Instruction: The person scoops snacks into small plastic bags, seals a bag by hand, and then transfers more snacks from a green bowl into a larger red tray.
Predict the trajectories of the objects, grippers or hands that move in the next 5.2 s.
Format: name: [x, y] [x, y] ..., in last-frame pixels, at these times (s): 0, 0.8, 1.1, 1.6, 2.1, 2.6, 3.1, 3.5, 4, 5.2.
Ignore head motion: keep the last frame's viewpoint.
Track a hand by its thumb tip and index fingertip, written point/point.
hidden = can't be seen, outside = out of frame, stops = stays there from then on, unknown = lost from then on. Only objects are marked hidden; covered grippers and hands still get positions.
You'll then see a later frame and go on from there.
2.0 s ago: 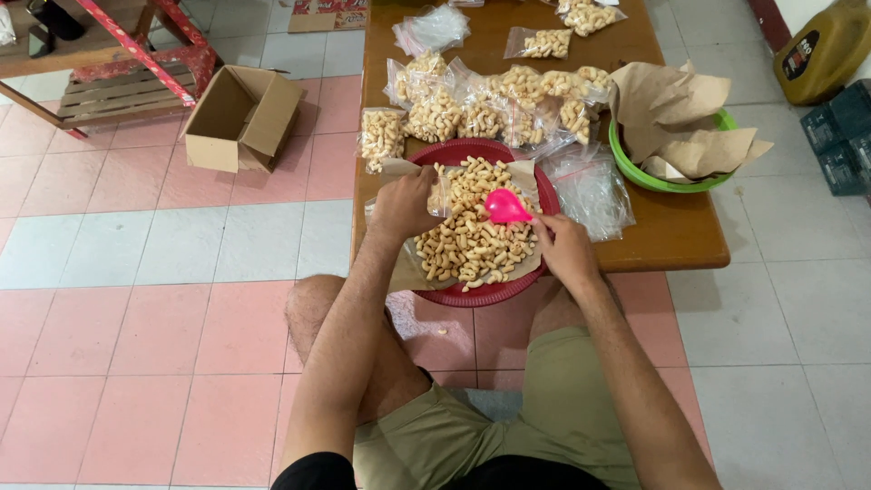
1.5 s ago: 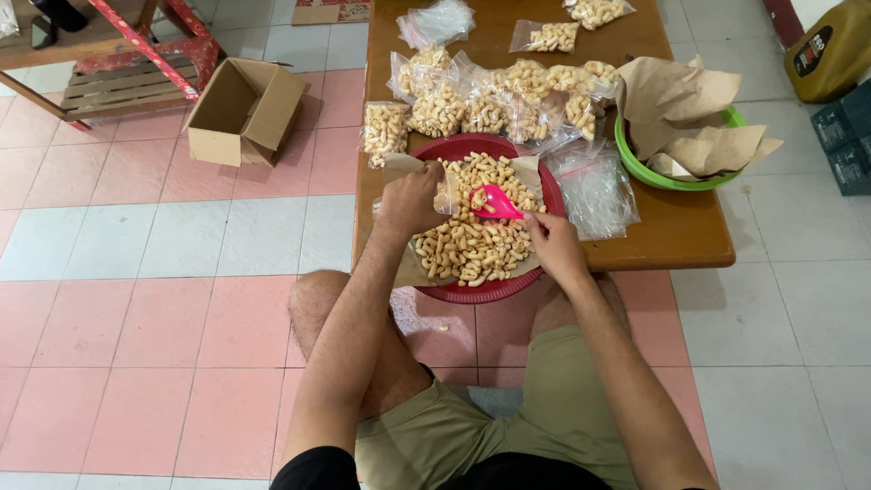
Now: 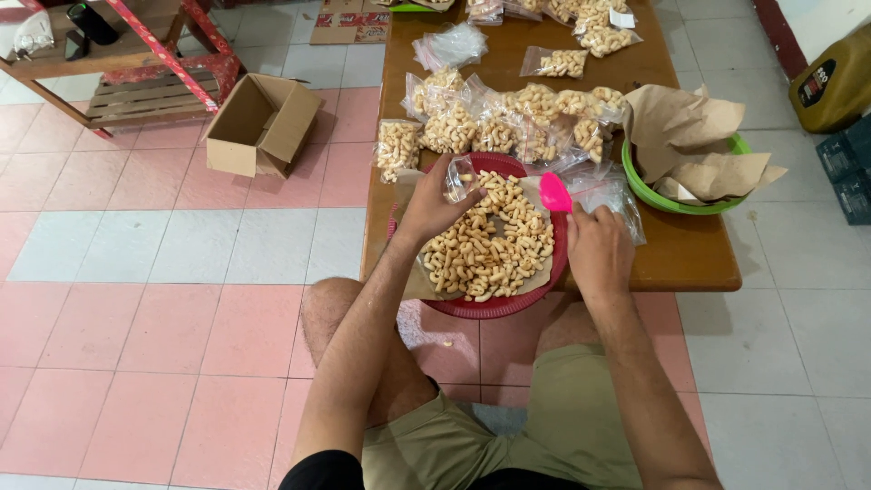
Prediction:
pink plastic spoon: [558, 197] [543, 219] [527, 228] [529, 196] [524, 174] [523, 242] [530, 204] [486, 185] [518, 190] [531, 255]
small clear zip bag: [459, 181] [464, 191] [463, 191] [464, 195] [464, 184] [462, 190] [461, 199] [461, 191] [462, 186] [450, 201]
left hand: [487, 195]/[470, 165] [488, 208]/[472, 176] [487, 211]/[470, 177] [482, 211]/[467, 176] [497, 202]/[476, 165] [486, 206]/[469, 172] [475, 217]/[462, 181] [481, 207]/[462, 168] [482, 198]/[460, 168] [480, 216]/[461, 184]
right hand: [567, 217]/[571, 207] [564, 234]/[556, 226] [544, 246]/[537, 235] [559, 220]/[549, 205] [550, 221]/[547, 193] [536, 260]/[532, 256] [556, 228]/[546, 215] [509, 229]/[502, 210] [542, 224]/[537, 205] [550, 276]/[544, 266]

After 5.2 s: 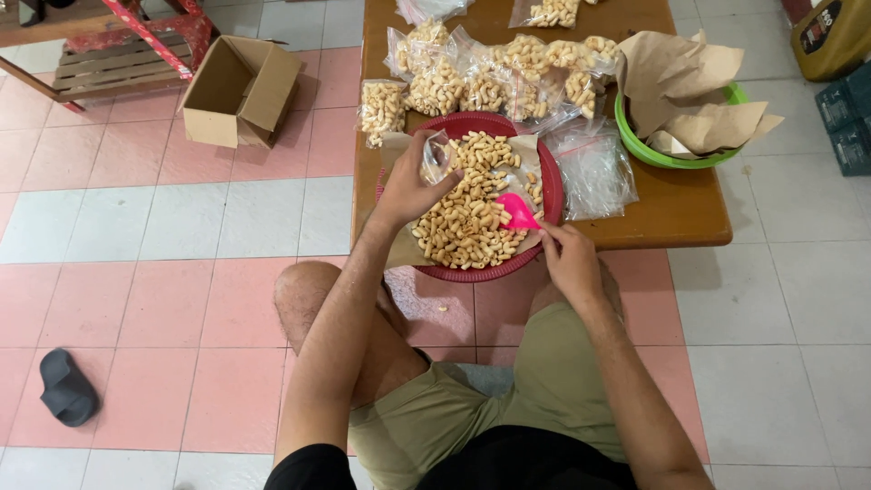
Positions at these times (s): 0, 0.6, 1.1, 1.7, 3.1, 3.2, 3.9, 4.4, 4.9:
pink plastic spoon: [521, 215] [492, 148] [507, 200] [489, 152] [489, 144] [489, 143] [493, 205] [498, 150] [527, 181]
small clear zip bag: [435, 161] [458, 166] [450, 153] [447, 162] [449, 164] [449, 161] [443, 154] [449, 161] [439, 151]
right hand: [540, 235]/[534, 226] [519, 192]/[511, 170] [520, 221]/[517, 213] [520, 194]/[510, 172] [515, 187]/[508, 163] [517, 186]/[509, 162] [508, 216]/[502, 214] [528, 183]/[519, 162] [537, 202]/[539, 189]

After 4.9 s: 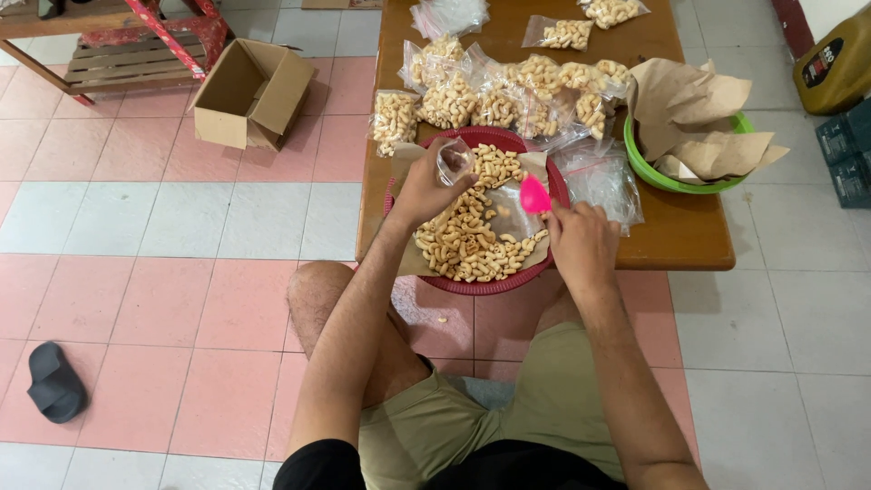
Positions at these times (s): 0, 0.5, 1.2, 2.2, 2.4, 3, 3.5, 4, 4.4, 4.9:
pink plastic spoon: [538, 199] [508, 203] [528, 166] [503, 162] [521, 151] [493, 220] [508, 161] [536, 189] [491, 210] [509, 171]
small clear zip bag: [453, 165] [455, 168] [458, 163] [465, 174] [468, 169] [442, 146] [462, 171] [443, 151] [448, 154] [454, 171]
left hand: [478, 181]/[460, 150] [478, 188]/[458, 153] [485, 182]/[468, 150] [482, 197]/[468, 159] [491, 188]/[480, 155] [467, 151]/[451, 122] [477, 195]/[468, 161] [466, 160]/[456, 130] [471, 166]/[460, 135] [468, 191]/[456, 162]
right hand: [547, 220]/[549, 207] [525, 223]/[516, 214] [545, 205]/[544, 185] [529, 203]/[522, 178] [546, 197]/[541, 173] [511, 236]/[502, 229] [535, 199]/[527, 176] [545, 213]/[545, 199] [509, 227]/[502, 219] [536, 203]/[527, 182]

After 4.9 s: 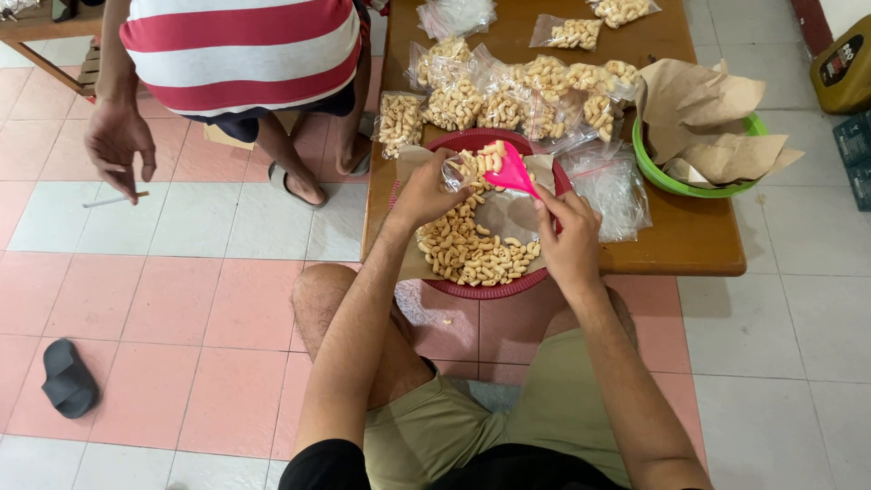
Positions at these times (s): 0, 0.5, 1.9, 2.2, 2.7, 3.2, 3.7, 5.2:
pink plastic spoon: [514, 174] [522, 156] [499, 161] [527, 158] [531, 215] [548, 223] stops
small clear zip bag: [459, 174] [458, 169] [463, 175] [465, 173] [473, 196] [487, 205] [477, 199] [472, 211]
left hand: [473, 195]/[461, 165] [478, 181]/[470, 147] [482, 189]/[473, 159] [483, 182]/[480, 156] [488, 180]/[507, 163] [485, 220]/[483, 175] [472, 217]/[471, 181] [469, 203]/[466, 196]
right hand: [542, 207]/[532, 186] [545, 200]/[541, 178] [527, 207]/[518, 184] [553, 204]/[546, 182] [511, 231]/[540, 183] [481, 225]/[483, 215] [483, 215]/[484, 208] [483, 200]/[486, 201]

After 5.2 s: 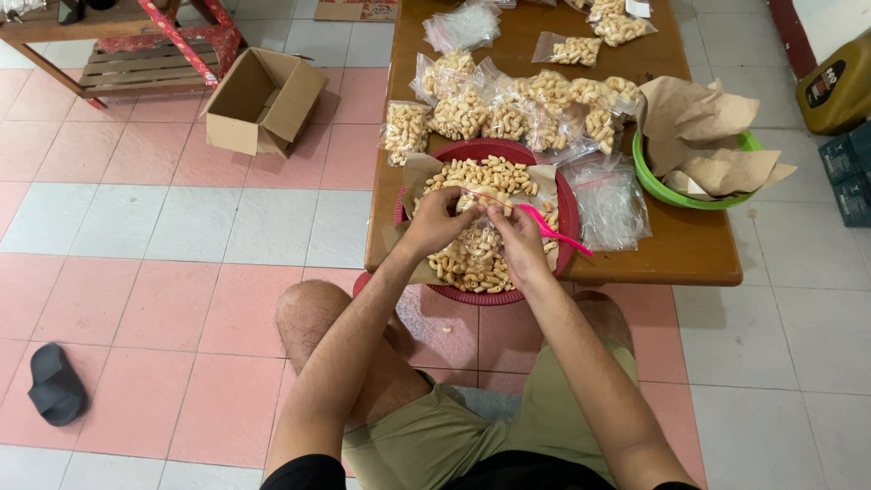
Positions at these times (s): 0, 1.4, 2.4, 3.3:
small clear zip bag: [482, 218] [489, 227] [498, 224] [503, 218]
left hand: [480, 209]/[477, 203] [481, 201]/[468, 199] [489, 192]/[488, 193] [502, 198]/[503, 201]
right hand: [493, 207]/[495, 209] [505, 205]/[501, 216] [517, 209]/[515, 206] [508, 200]/[509, 196]

